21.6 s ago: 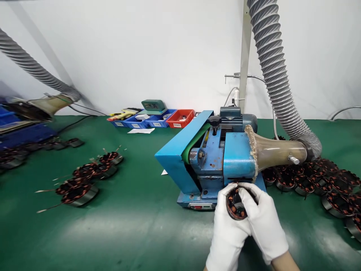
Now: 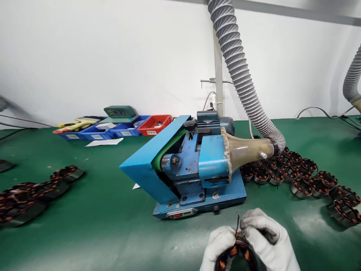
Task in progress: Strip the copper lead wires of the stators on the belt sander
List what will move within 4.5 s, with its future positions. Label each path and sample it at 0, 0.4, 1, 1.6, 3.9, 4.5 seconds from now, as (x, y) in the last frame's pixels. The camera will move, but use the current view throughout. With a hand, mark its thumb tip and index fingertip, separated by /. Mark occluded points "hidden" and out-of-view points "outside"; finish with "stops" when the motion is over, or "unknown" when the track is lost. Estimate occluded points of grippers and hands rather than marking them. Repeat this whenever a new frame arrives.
copper-wound stator: (237, 257) (223, 236) (212, 200) (217, 201) (223, 256) (217, 202)
right hand: (246, 227)/(244, 233) (225, 223)/(218, 204) (215, 185)/(209, 195) (219, 183)/(214, 192) (240, 205)/(235, 209) (217, 188)/(211, 188)

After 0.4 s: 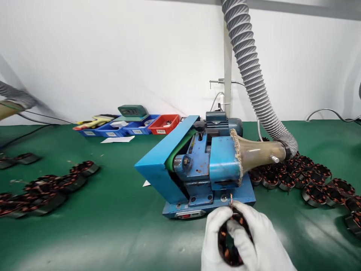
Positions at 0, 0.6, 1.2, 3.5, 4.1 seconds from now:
copper-wound stator: (235, 241) (223, 202) (228, 203) (234, 261) (227, 204)
left hand: (217, 225)/(222, 218) (229, 191)/(219, 189) (222, 181)/(223, 188) (233, 245)/(231, 232) (237, 203)/(223, 190)
right hand: (237, 227)/(229, 207) (225, 187)/(219, 196) (230, 185)/(224, 194) (253, 210)/(247, 214) (227, 190)/(221, 190)

